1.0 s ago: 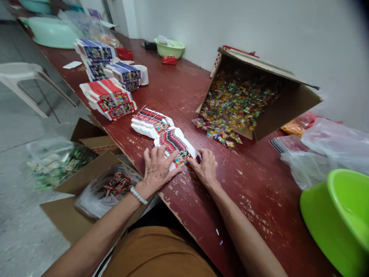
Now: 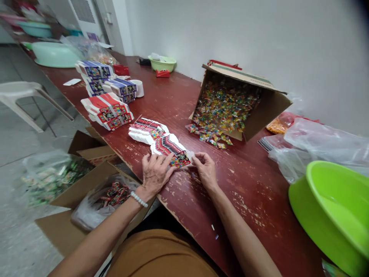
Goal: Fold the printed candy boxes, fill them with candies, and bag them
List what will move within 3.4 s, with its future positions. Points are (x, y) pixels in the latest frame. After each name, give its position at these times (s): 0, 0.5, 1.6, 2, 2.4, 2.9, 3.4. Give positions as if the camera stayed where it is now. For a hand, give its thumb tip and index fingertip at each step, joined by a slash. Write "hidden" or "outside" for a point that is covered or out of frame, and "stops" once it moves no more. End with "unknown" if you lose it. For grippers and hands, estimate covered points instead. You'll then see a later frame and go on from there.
colorful printed candy box: (179, 160) (178, 161) (175, 185) (176, 186) (181, 181) (187, 189) (184, 190)
left hand: (174, 166)/(173, 154) (175, 165)/(173, 155) (181, 197)/(179, 197) (186, 191)/(183, 188) (192, 182)/(187, 174) (185, 180)/(181, 170) (185, 176)/(181, 167)
right hand: (193, 156)/(194, 156) (185, 160)/(188, 156) (183, 183)/(184, 179) (189, 188)/(183, 162) (187, 172)/(186, 175) (188, 175)/(188, 174) (189, 175)/(189, 176)

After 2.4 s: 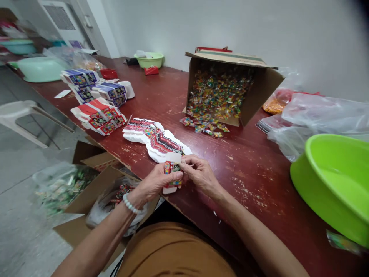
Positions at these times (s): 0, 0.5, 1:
colorful printed candy box: (172, 174) (179, 181) (176, 182)
left hand: (185, 173)/(182, 167) (179, 173)/(176, 164) (178, 169)/(176, 161)

